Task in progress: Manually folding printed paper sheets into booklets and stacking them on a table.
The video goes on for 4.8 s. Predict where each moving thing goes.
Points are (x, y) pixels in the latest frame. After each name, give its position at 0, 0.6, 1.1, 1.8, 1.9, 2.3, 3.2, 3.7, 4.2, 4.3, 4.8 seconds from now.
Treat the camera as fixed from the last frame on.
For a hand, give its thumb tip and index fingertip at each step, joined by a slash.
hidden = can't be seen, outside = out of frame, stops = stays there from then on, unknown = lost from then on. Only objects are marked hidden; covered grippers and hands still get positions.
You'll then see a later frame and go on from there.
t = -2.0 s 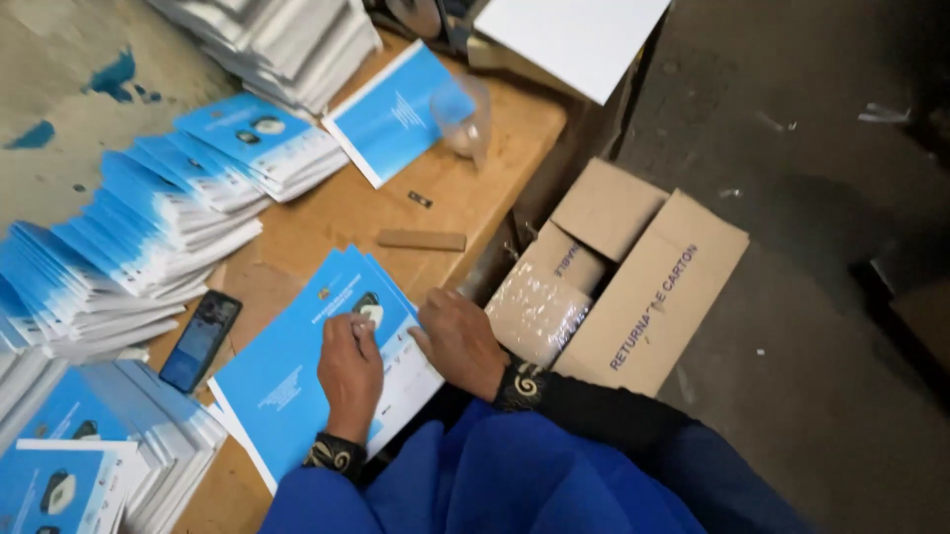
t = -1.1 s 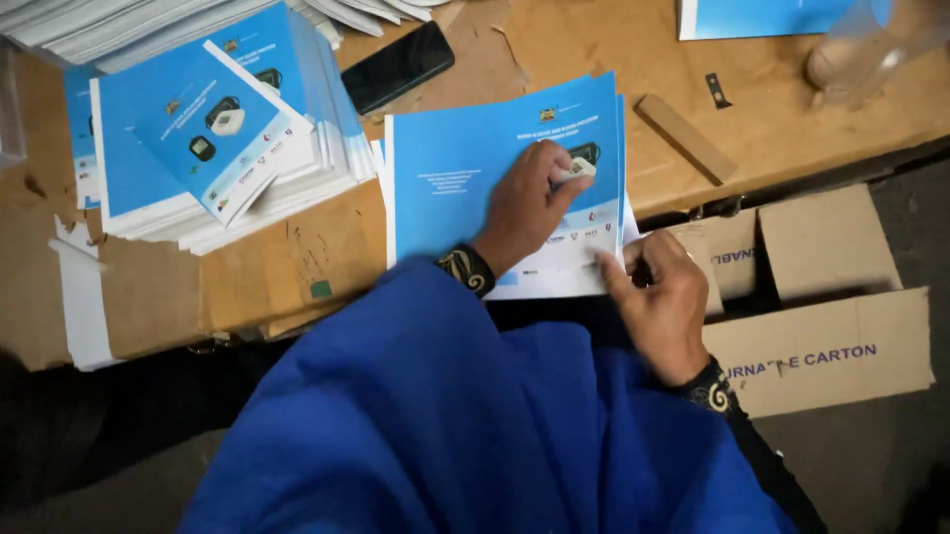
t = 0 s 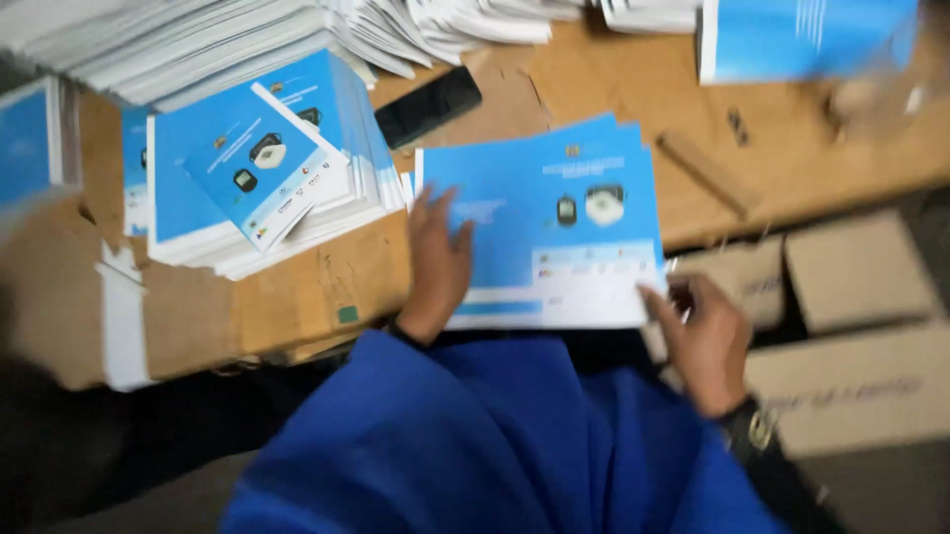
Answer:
blue printed cover sheet: (537, 220) (533, 222) (525, 226) (519, 222) (520, 220) (509, 219) (544, 200) (492, 180) (456, 268) (460, 289) (488, 314)
left hand: (469, 223)/(453, 190) (486, 270)/(452, 208) (628, 255)/(616, 231) (632, 218)/(616, 225) (629, 218)/(615, 225) (617, 210)/(609, 207) (422, 233)/(411, 200) (455, 278)/(451, 258) (433, 282)/(440, 241) (429, 300)/(457, 253) (440, 388)/(399, 329)
right hand: (643, 292)/(672, 288) (646, 281)/(670, 285) (643, 291)/(667, 294) (603, 307)/(629, 317) (607, 306)/(631, 315) (620, 228)/(594, 185) (614, 229)/(643, 200) (536, 284)/(549, 272) (522, 311)/(453, 296) (498, 330)/(450, 309) (522, 287)/(513, 273)

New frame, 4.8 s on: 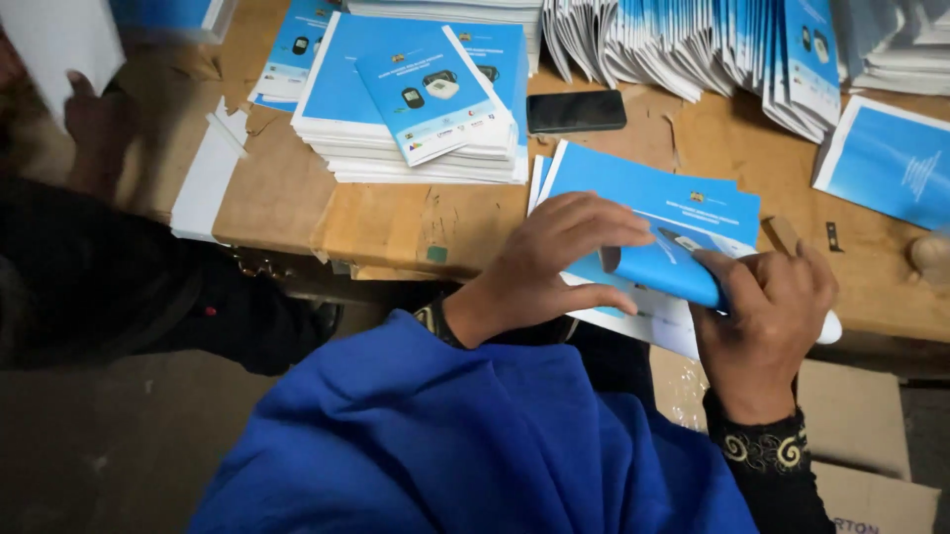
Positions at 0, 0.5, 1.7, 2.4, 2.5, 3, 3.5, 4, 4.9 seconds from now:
blue printed cover sheet: (690, 270) (683, 268) (629, 281) (591, 243) (593, 243) (585, 242) (577, 229) (584, 233) (591, 249)
small wooden block: (784, 234) (784, 234) (784, 234) (784, 234) (784, 234) (793, 231) (645, 227) (617, 190) (769, 277)
left hand: (639, 312)/(649, 243) (650, 311)/(653, 285) (578, 230)/(578, 222) (578, 228)/(563, 230) (591, 254)/(567, 225) (599, 266)/(585, 202) (593, 265)/(569, 194) (594, 263)/(566, 192) (595, 261)/(572, 198)
right hand: (695, 268)/(702, 251) (704, 271)/(709, 276) (684, 256)/(700, 245) (579, 222)/(601, 171) (608, 212)/(615, 173) (785, 245)/(810, 221) (651, 240)/(629, 220) (615, 196)/(605, 182) (684, 251)/(700, 246)

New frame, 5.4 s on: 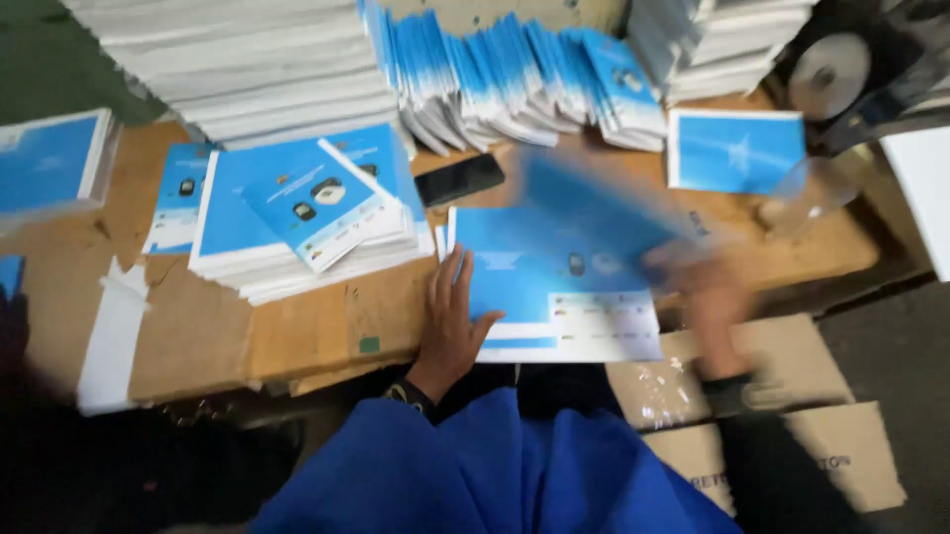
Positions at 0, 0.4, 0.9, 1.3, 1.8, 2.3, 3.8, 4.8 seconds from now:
blue printed cover sheet: (601, 215) (725, 118) (607, 79) (619, 95) stops
blue printed cover sheet: (549, 274) (549, 274) (549, 274) (539, 276) (538, 274) (548, 279) (499, 256) (565, 312)
left hand: (505, 312)/(470, 254) (434, 279)/(412, 243) (433, 287)/(420, 261) (440, 288)/(444, 269) (451, 325)/(443, 291) (447, 298)/(487, 274) (483, 296)/(471, 307) (526, 350)/(509, 302)
right hand: (695, 225)/(708, 233) (773, 162)/(773, 135) (588, 112)/(615, 97) (619, 315)/(630, 275) (590, 342)/(625, 291) (595, 362)/(617, 331) (501, 369)/(490, 308) (584, 320)/(598, 300)

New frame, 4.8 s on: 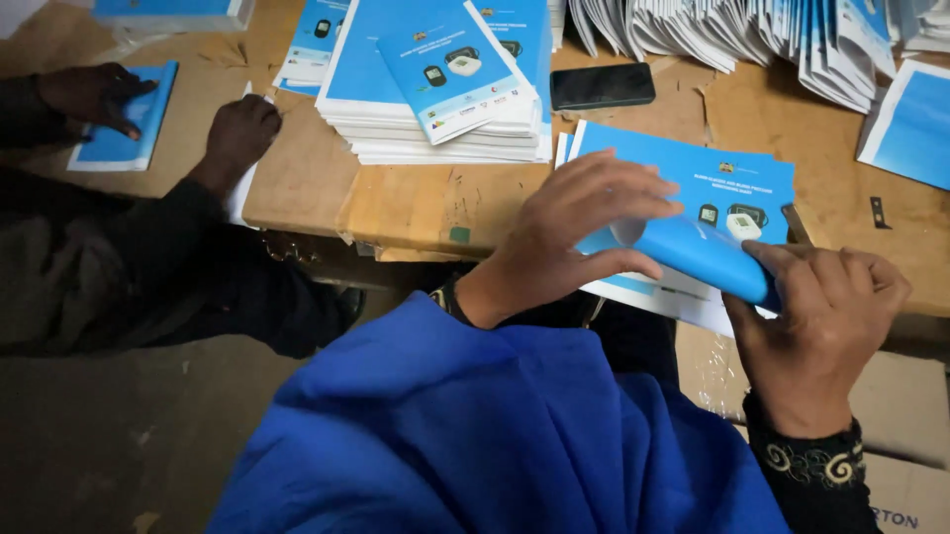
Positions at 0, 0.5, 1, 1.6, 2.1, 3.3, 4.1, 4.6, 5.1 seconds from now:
blue printed cover sheet: (701, 255) (689, 259) (670, 260) (647, 225) (620, 230) (624, 227) (619, 236) (626, 231) outside
small wooden block: (799, 228) (799, 228) (799, 228) (799, 228) (799, 228) (664, 183) (793, 244) (814, 234) (814, 234)
left hand: (663, 275)/(674, 214) (656, 255)/(658, 240) (652, 245)/(648, 241) (581, 169)/(581, 178) (591, 190)/(590, 210) (626, 255)/(604, 180) (624, 255)/(609, 185) (628, 253)/(604, 177) (608, 250)/(608, 189)
right hand: (724, 269)/(754, 251) (714, 267)/(733, 255) (695, 267)/(707, 265) (678, 193)/(693, 166) (609, 216)/(630, 161) (660, 192)/(649, 176) (788, 247)/(787, 222) (665, 248)/(684, 229) outside

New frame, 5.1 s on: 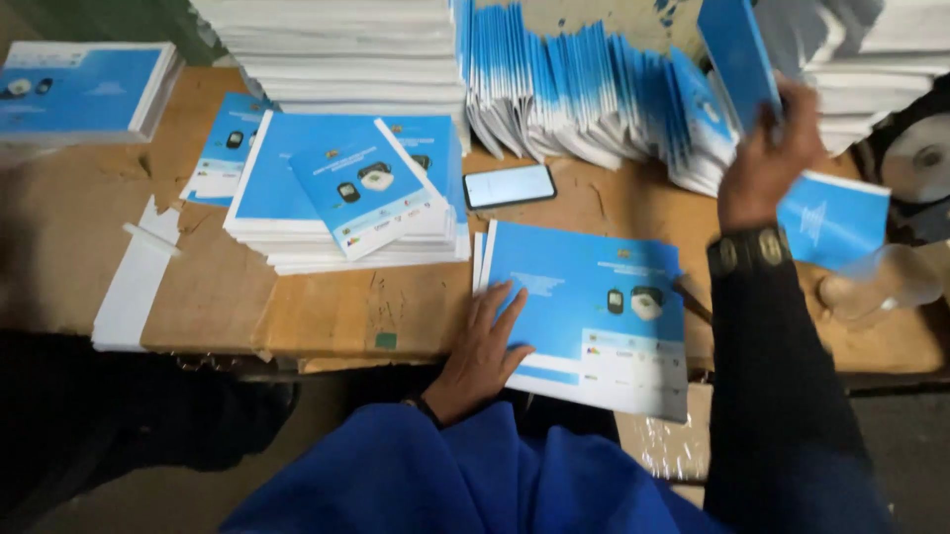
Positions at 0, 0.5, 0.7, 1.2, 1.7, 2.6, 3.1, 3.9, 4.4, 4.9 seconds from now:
blue printed cover sheet: (738, 62) (697, 129) stops
blue printed cover sheet: (582, 304) (582, 304) (578, 295) (584, 294) (588, 291) (634, 287) (596, 268) (575, 367) (592, 352) (584, 358)
left hand: (535, 348)/(526, 292) (536, 397)/(551, 353) (534, 383)/(544, 335) (517, 354)/(526, 317) (522, 342)/(525, 319) (512, 294)/(507, 270) (517, 311)/(515, 311) (529, 356)/(550, 334) (552, 389)/(546, 347) (536, 373)/(528, 371)
right hand: (765, 101)/(769, 85) (608, 347)/(599, 320) (643, 372)/(649, 347) (667, 366)/(673, 344) (662, 358)/(673, 342) (670, 314)/(691, 305) (621, 342)/(636, 318) (607, 420)/(590, 370) (600, 354)/(616, 339) (572, 388)/(589, 347)

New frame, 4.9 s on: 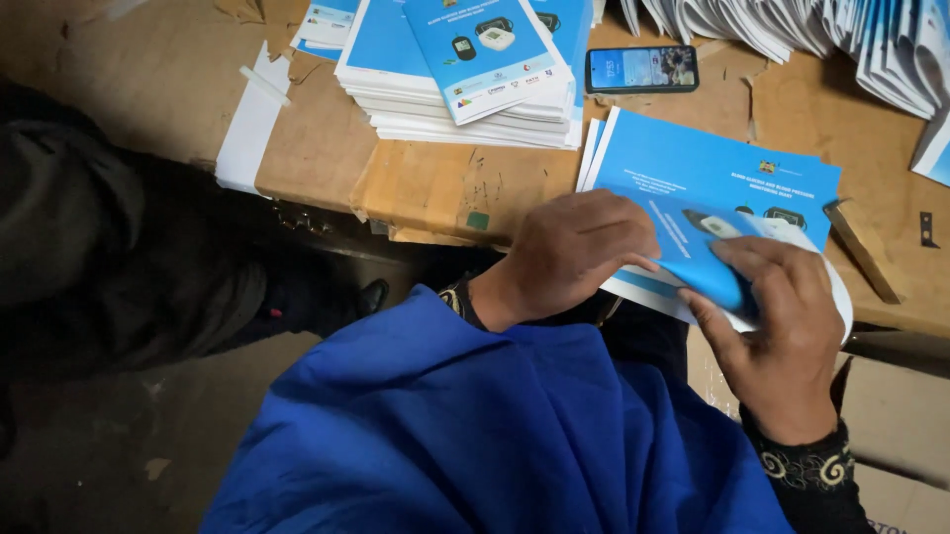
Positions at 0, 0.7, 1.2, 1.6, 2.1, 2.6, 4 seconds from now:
blue printed cover sheet: (712, 260) (694, 225) (680, 221) (663, 221) (653, 216) stops
small wooden block: (865, 251) (865, 251) (865, 251) (865, 251) (849, 228) (731, 194) hidden
left hand: (662, 257)/(654, 254) (618, 167)/(636, 159) (606, 170)/(611, 166) (607, 168)/(596, 175) (636, 236)/(644, 182) (643, 254)/(639, 178) (639, 251)/(629, 177)
right hand: (689, 289)/(723, 248) (734, 207)/(756, 190) (711, 194)/(722, 169) (628, 209)/(661, 150) (841, 239)/(875, 223) (725, 209)/(713, 205) (820, 208)/(828, 202)

